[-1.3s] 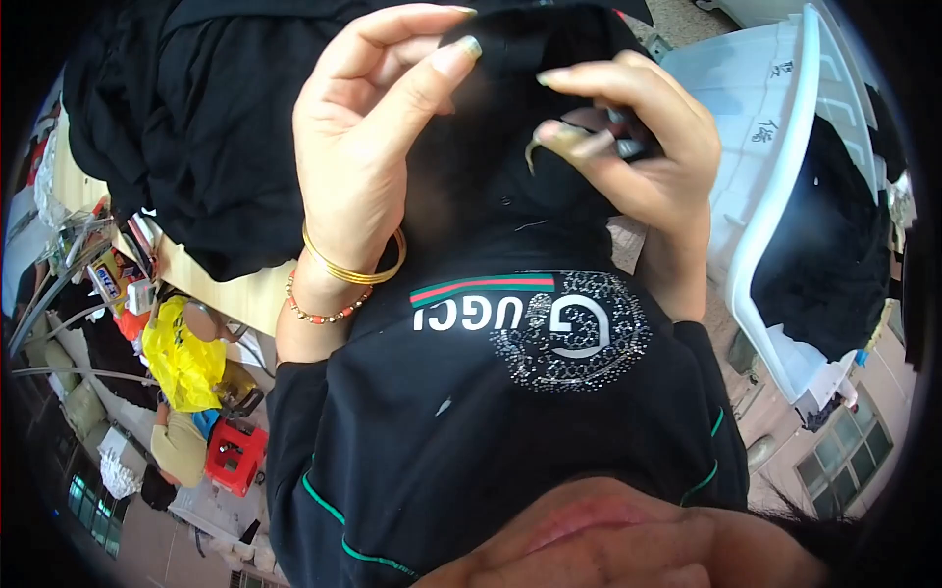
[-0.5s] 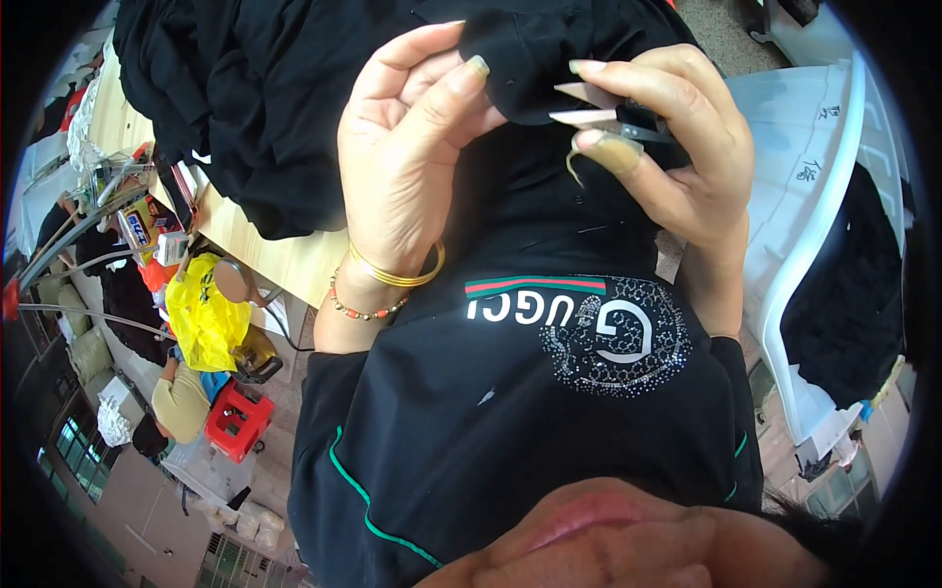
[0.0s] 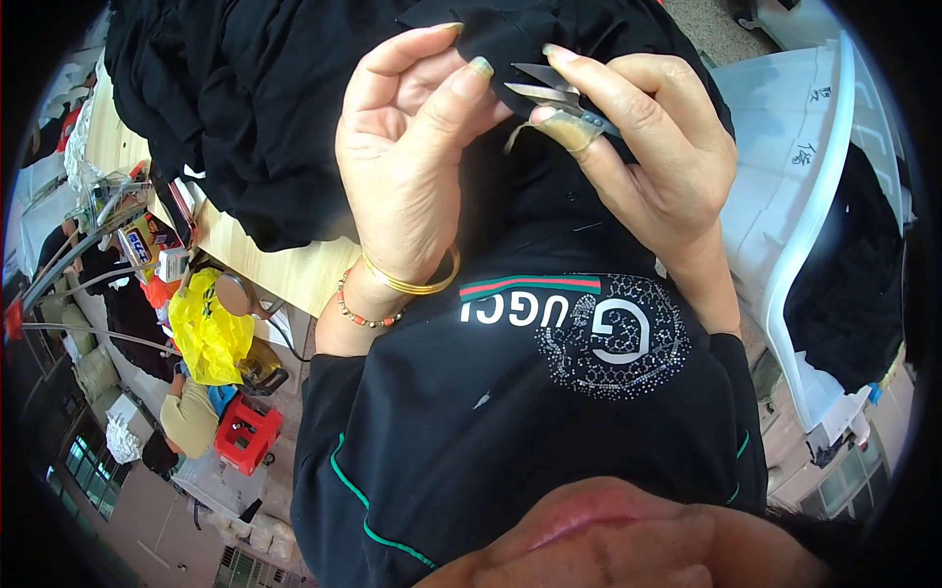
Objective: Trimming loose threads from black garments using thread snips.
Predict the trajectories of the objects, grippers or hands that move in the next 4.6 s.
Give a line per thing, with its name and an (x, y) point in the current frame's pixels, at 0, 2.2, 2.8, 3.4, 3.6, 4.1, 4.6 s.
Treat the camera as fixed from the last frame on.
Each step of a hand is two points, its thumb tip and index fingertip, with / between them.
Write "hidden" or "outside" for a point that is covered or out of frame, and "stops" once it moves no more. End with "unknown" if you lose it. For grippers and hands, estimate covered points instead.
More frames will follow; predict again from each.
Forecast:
metal thread snips: (567, 98) (659, 94) (612, 97) (599, 95) (597, 93) (658, 80) (711, 56)
black buttoned garment: (523, 118) (574, 119) (565, 114) (557, 122) (558, 122) (574, 123) (589, 92)
left hand: (467, 81)/(440, 27) (530, 90)/(532, 71) (539, 85)/(544, 53) (562, 101)/(552, 62) (565, 106)/(556, 63) (599, 80)/(597, 60) (529, 46)/(554, 39)
right hand: (554, 118)/(564, 57) (628, 104)/(635, 58) (596, 113)/(609, 60) (586, 111)/(599, 64) (590, 110)/(601, 67) (616, 97)/(617, 70) (668, 40)/(673, 48)

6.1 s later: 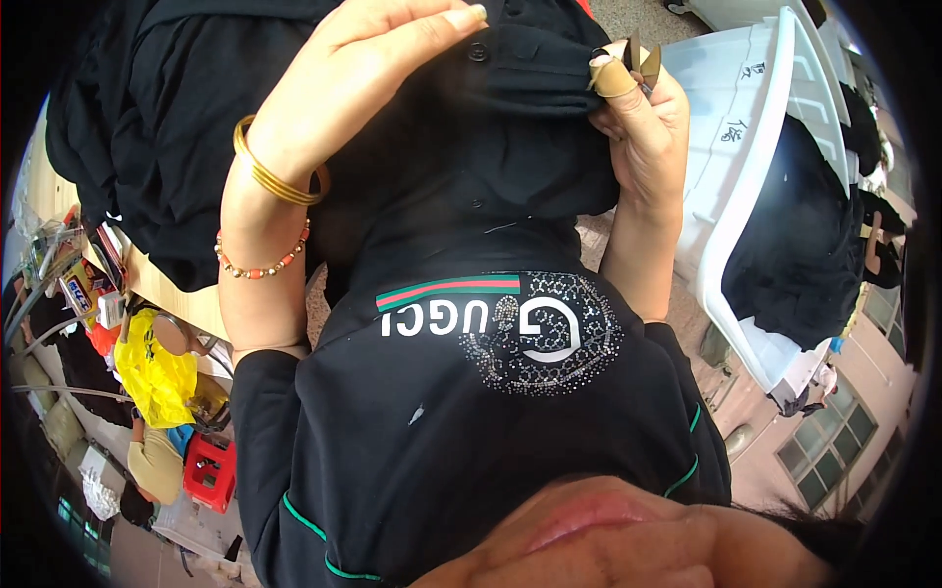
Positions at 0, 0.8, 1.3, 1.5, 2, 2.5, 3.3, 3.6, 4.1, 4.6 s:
metal thread snips: (642, 68) (652, 17) hidden hidden (657, 69) (694, 111) hidden hidden (502, 88) (439, 123)
black buttoned garment: (508, 96) (509, 80) (721, 37) hidden hidden hidden hidden hidden hidden hidden
black buttoned garment: hidden hidden hidden (345, 98) (296, 90) (380, 108) (396, 128) (378, 103) (407, 114) (388, 137)
left hand: (432, 24)/(457, 24) outside unknown
right hand: (606, 71)/(590, 65) (571, 26)/outside unknown

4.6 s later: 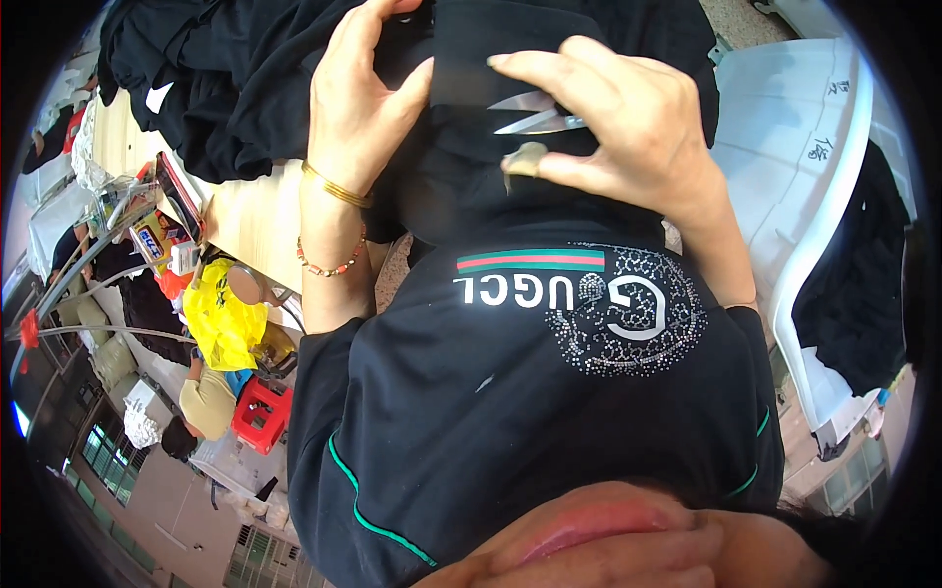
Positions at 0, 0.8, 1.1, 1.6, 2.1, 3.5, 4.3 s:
metal thread snips: (542, 113) (726, 36) (712, 72) (625, 83) (653, 84) (593, 64) (571, 38)
black buttoned garment: (486, 118) (590, 102) (580, 118) (571, 125) (562, 133) (545, 122) (492, 104)
left hand: (438, 60)/outside (552, 79)/(572, 49) (535, 74)/(556, 51) unknown
right hand: (531, 151)/(513, 72) (676, 11)/outside (680, 68)/(699, 18) (607, 102)/(605, 39) (604, 99)/(609, 47) (582, 94)/(571, 30) (548, 63)/outside

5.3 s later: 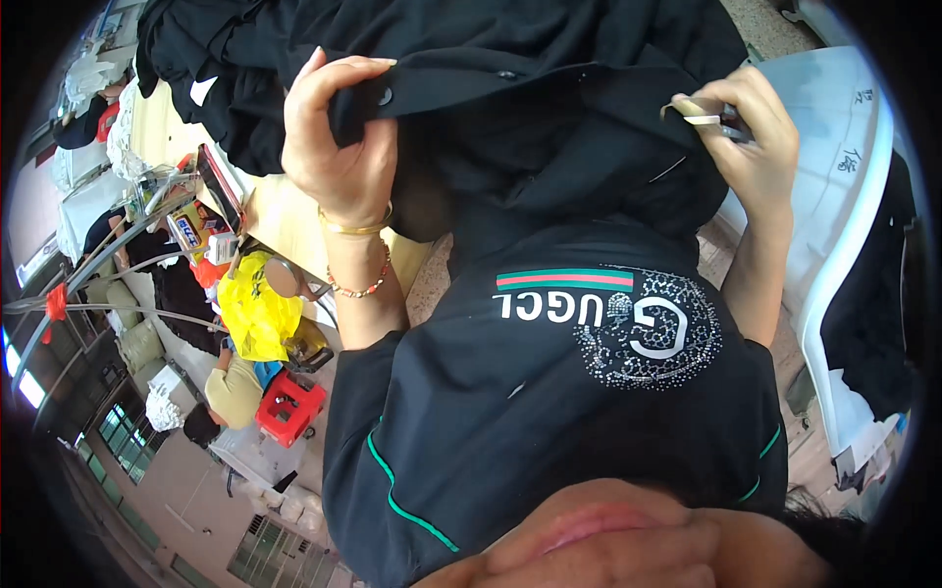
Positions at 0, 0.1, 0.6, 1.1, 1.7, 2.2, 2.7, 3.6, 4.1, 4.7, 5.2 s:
metal thread snips: (718, 119) (721, 137) (684, 154) (677, 145) (648, 122) (537, 124) (482, 128) (785, 97) (757, 104) (766, 107) (800, 107)
black buttoned garment: (537, 125) (523, 131) (512, 133) (517, 137) (532, 154) (498, 175) (497, 172) hidden hidden hidden hidden
black buttoned garment: hidden hidden hidden hidden hidden hidden hidden (502, 83) (502, 83) (494, 95) (467, 64)
left hand: (377, 90)/(369, 66) (380, 89)/(342, 77) (387, 86)/(337, 69) (361, 138)/(336, 110) (486, 124)/(479, 110) (463, 122)/(454, 119) (461, 117)/(452, 114) unknown
right hand: (683, 111)/(698, 87) (698, 123)/(709, 110) (647, 154)/(641, 96) (651, 142)/(637, 83) (616, 132)/(600, 69) (522, 132)/(508, 90) (492, 137)/(494, 106) (781, 105)/(789, 77) (727, 93)/(740, 58) (735, 98)/(745, 64) (658, 21)/(660, 7)

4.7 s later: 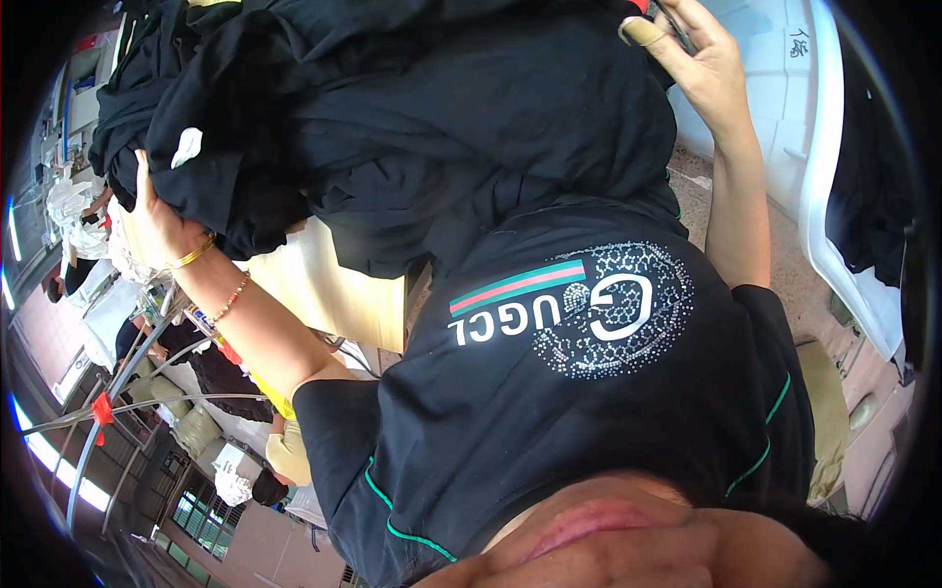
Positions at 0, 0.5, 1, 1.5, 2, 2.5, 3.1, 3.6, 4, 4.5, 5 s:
metal thread snips: (667, 21) (699, 2) outside hidden (646, 43) (610, 41) (483, 73) (453, 92) (433, 107) (421, 114) (416, 117)
black buttoned garment: (427, 118) (381, 105) (447, 93) (426, 81) (461, 129) (495, 121) (474, 134) (473, 145) (477, 148) (472, 148) (464, 153)
left hand: (140, 158)/(161, 139) (138, 245)/(127, 234) (267, 104)/(227, 84) (180, 137)/(186, 108) (305, 140)/(293, 133) (433, 120)/(420, 96) (413, 132)/(403, 127) (421, 139)/(392, 123) (417, 134)/(398, 125) (416, 138)/(390, 132) (410, 130)/(387, 131)
right hand: (629, 27)/outside outside outside outside (633, 58)/(616, 36) (674, 82)/(662, 14) (487, 99)/(447, 47) (457, 107)/(425, 71) (448, 113)/(417, 91) (442, 113)/(412, 96) (439, 113)/(409, 97)

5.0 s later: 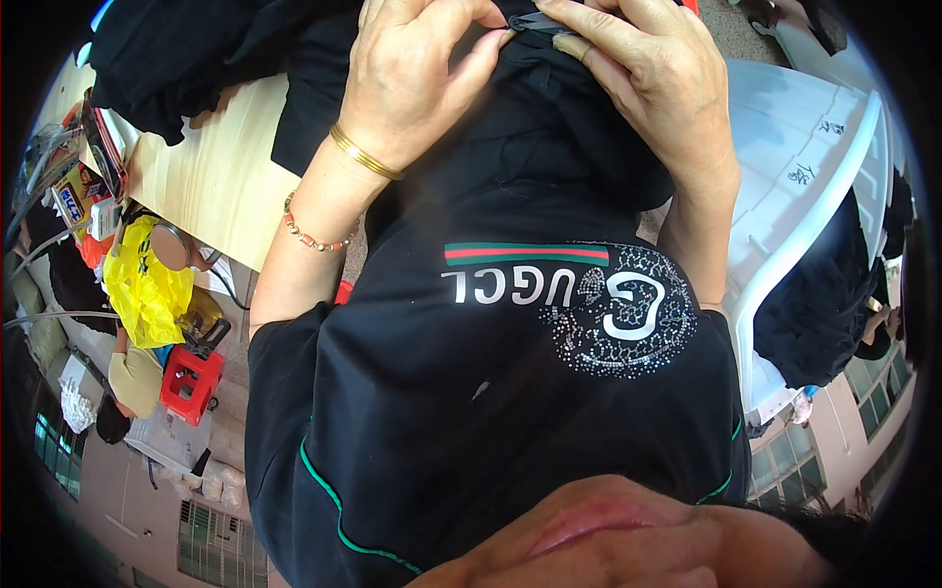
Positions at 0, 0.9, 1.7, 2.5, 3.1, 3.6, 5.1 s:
metal thread snips: (542, 25) (708, 78) (706, 94) (716, 91) (724, 90) (712, 80) (638, 34)
black buttoned garment: (523, 88) (585, 82) (636, 103) (635, 112) (652, 114) (639, 99) (601, 84)
left hand: (512, 30)/(493, 13) (490, 35)/(496, 18) (650, 61)/(633, 32) (642, 61)/(634, 36) (656, 59)/(669, 49) (641, 26)/(648, 13) (578, 8)/(629, 22)
right hand: (570, 40)/(558, 1) (695, 83)/(712, 43) (694, 101)/(704, 64) unknown

